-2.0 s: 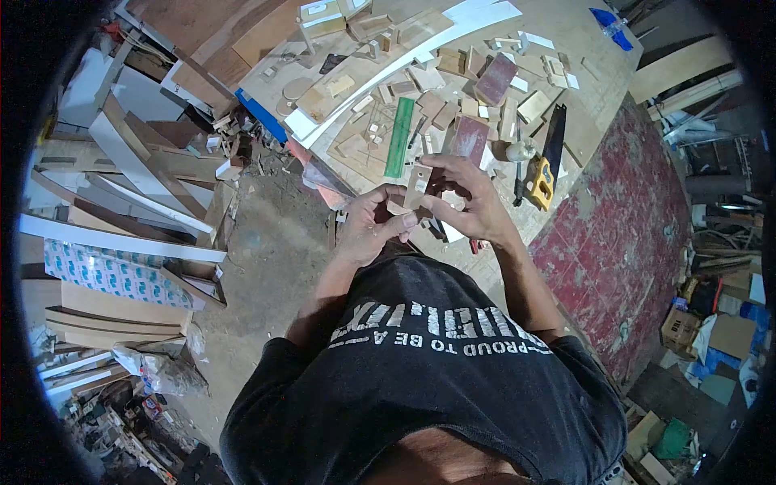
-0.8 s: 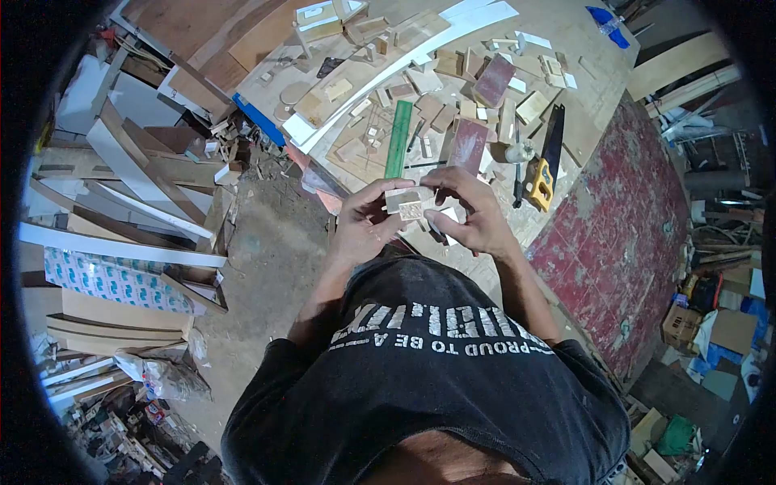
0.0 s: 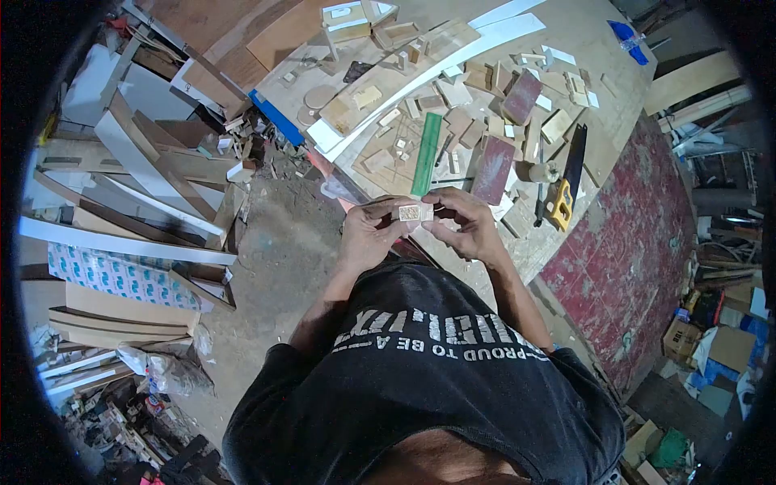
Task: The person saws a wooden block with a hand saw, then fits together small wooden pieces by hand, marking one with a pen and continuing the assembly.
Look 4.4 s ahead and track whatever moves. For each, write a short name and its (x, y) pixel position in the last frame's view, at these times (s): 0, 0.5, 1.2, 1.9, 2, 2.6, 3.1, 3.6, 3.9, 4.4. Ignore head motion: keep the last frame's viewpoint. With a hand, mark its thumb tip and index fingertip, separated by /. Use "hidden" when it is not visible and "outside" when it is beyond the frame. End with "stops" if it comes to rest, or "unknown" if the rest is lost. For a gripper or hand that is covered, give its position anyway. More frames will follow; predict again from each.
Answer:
small stepped wooden block piece: (415, 213) (393, 175) (399, 81) (397, 78) (399, 77) (391, 73) (395, 83) (439, 159) (494, 189) (544, 204)
left hand: (411, 224)/(414, 206) (393, 197)/(392, 169) (310, 302)/(296, 295) (318, 310)/(313, 308) (318, 314)/(313, 312) (332, 323)/(325, 322) (320, 227)/(319, 222) (435, 172)/(421, 136) (494, 199)/(490, 180) (530, 213)/(528, 198)
right hand: (427, 227)/(424, 200) (407, 198)/(408, 167) (389, 83)/(397, 82) (393, 79)/(385, 63) (395, 78)/(387, 62) (389, 78)/(381, 60) (398, 74)/(392, 66) (461, 135)/(448, 120) (514, 186)/(491, 152) (553, 224)/(559, 176)

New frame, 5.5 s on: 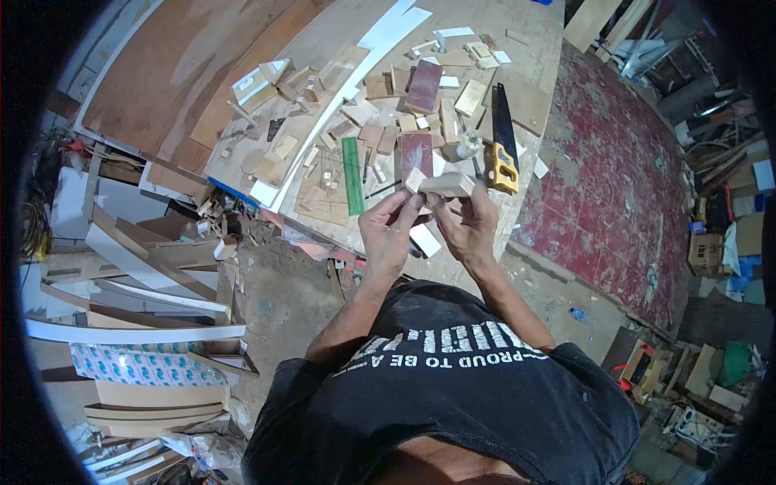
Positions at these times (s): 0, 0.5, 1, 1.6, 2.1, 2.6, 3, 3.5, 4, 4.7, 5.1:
small stepped wooden block piece: (439, 184) (439, 191) (409, 203) (341, 217) (247, 190) (255, 176) (275, 144) (265, 172) hidden hidden hidden
boxy wooden model assembly: (312, 91) (312, 91) (312, 91) (312, 91) (312, 91) (312, 91) (312, 91) (312, 92) (275, 103) (257, 150) (252, 164)
left hand: (416, 198)/(420, 189) (413, 199)/(416, 191) (417, 214)/(405, 192) (336, 207)/(329, 200) (251, 189)/(248, 184) (239, 182)/(257, 173) (274, 137)/(273, 143) (250, 167)/(255, 164) (252, 199)/(256, 196) (254, 189)/(260, 187) (250, 189)/(257, 186)
right hand: (433, 198)/(448, 173) (431, 201)/(439, 187) (412, 218)/(416, 193) (350, 215)/(353, 185) (336, 132)/(342, 116) (306, 107)/(306, 89) (320, 89)/(326, 72) (316, 94)/(317, 76) (287, 113)/(276, 98) (279, 154)/(261, 146) (270, 166)/(250, 159)

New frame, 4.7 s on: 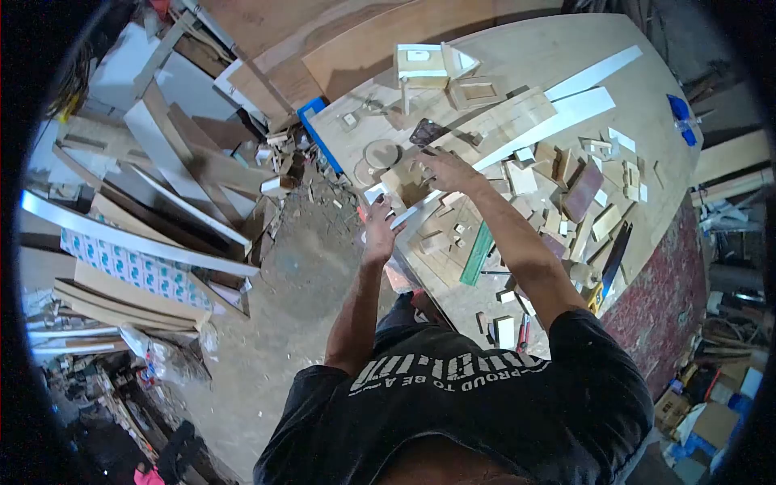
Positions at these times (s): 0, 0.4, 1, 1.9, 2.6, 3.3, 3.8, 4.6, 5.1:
small stepped wooden block piece: hidden hidden hidden hidden (408, 226) (408, 204) (404, 200) (474, 243) (480, 251)
boxy wooden model assembly: (418, 172) (409, 193) (418, 177) stops
left hand: (382, 202)/(384, 198) (377, 201)/(381, 194) (364, 203)/(371, 198) (387, 203)/(384, 198) (386, 227)/(407, 214) (399, 199)/(401, 189) (387, 200)/(402, 187) (461, 238)/(476, 233) (479, 251)/(484, 241)
right hand: (432, 183)/(415, 157) (417, 192)/(397, 167) (446, 174)/(440, 150) (486, 186)/(484, 176) (461, 223)/(460, 215) (453, 176)/(449, 170) (455, 190)/(452, 184) (496, 250)/(495, 243) (492, 260)/(490, 248)

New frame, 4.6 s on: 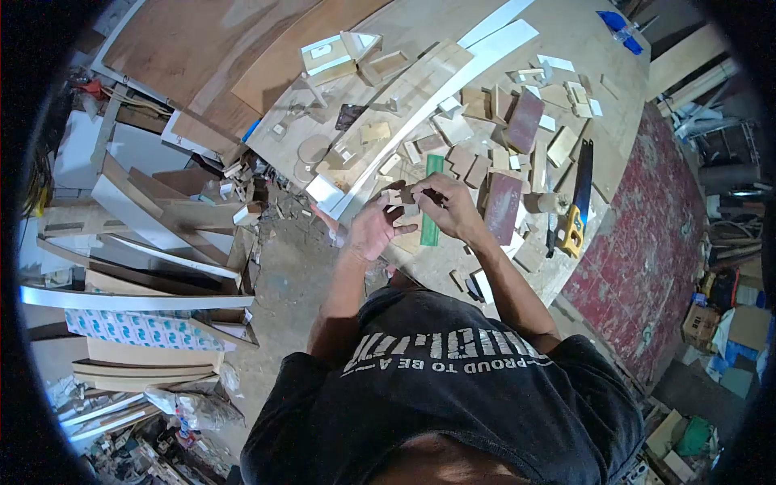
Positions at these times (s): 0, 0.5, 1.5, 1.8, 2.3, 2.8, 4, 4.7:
small stepped wooden block piece: (396, 196) (408, 203) (443, 184) (391, 173) (396, 192) (399, 201) (410, 202) (410, 201)
boxy wooden model assembly: (343, 154) (343, 154) (340, 153) (351, 183) (367, 196) (374, 205) (390, 204) (392, 202)
left hand: (381, 195)/(400, 187) (406, 203)/(412, 193) (359, 163)/(343, 145) (373, 202)/(361, 171) (389, 217)/(373, 175) (395, 223)/(378, 183) (407, 224)/(393, 186) (410, 226)/(396, 187)
right hand: (419, 196)/(417, 189) (421, 207)/(416, 196) (432, 184)/(439, 174) (392, 177)/(397, 155) (393, 195)/(397, 173) (409, 202)/(404, 188) (411, 191)/(421, 199) (414, 193)/(422, 202)

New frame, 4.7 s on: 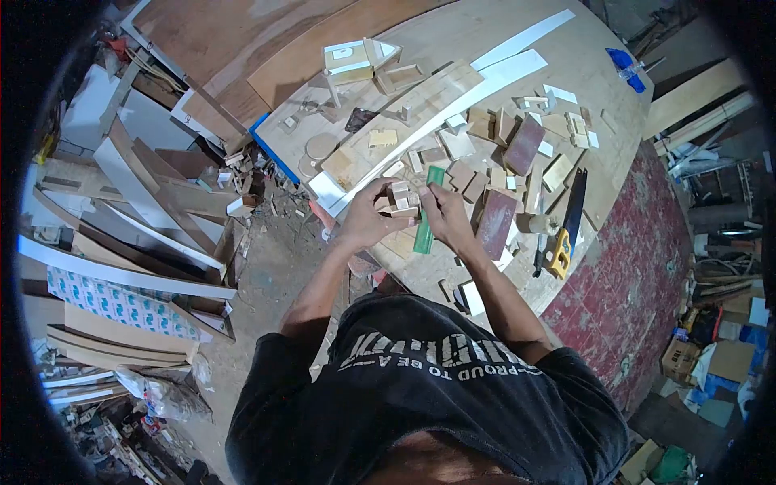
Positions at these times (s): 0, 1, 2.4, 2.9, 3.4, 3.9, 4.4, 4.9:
left hand: (412, 224)/(403, 186) (411, 226)/(404, 189) (409, 216)/(405, 180) (414, 221)/(409, 180) (416, 226)/(411, 187) (410, 227)/(409, 189) (414, 237)/(416, 196) (412, 233)/(414, 195)
right hand: (419, 192)/(425, 203) (418, 190)/(423, 201) (421, 189)/(423, 202) (424, 197)/(429, 195) (429, 200)/(433, 199) (426, 206)/(425, 204) (432, 221)/(435, 214) (433, 213)/(435, 207)

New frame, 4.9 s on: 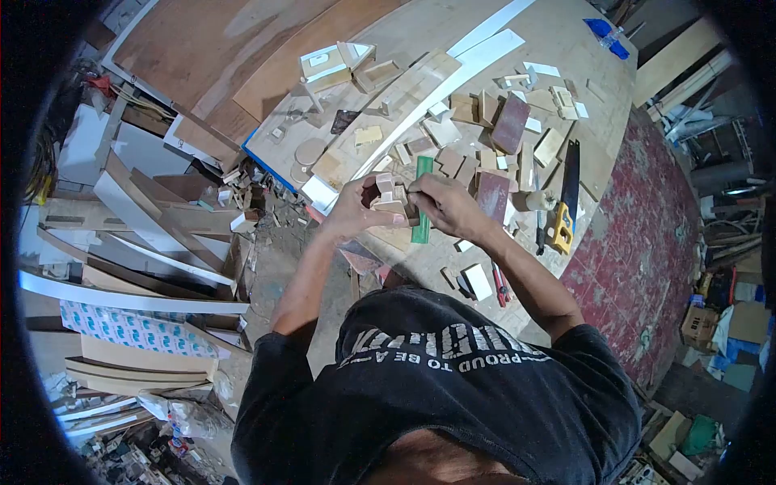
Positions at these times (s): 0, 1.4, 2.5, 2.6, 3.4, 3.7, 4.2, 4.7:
boxy wooden model assembly: (388, 198) (391, 185) (395, 195) (398, 193) (438, 135) (408, 127) (411, 150) (403, 161)
narrow wooden strip with small block: (382, 109) (382, 109) (382, 109) (382, 109) (375, 109) (376, 144) (387, 165) (381, 164)
left hand: (398, 221)/(396, 184) (392, 176)/(391, 171) (391, 216)/(375, 179) (382, 205)/(371, 173) (373, 109)/(372, 106) (377, 141)/(377, 125) (387, 170)/(378, 147) (384, 174)/(375, 154)
right hand: (414, 198)/(416, 192) (422, 195)/(415, 190) (400, 207)/(400, 177) (405, 201)/(404, 176) (447, 129)/(443, 119) (418, 127)/(418, 110) (418, 157)/(421, 130) (412, 172)/(417, 139)

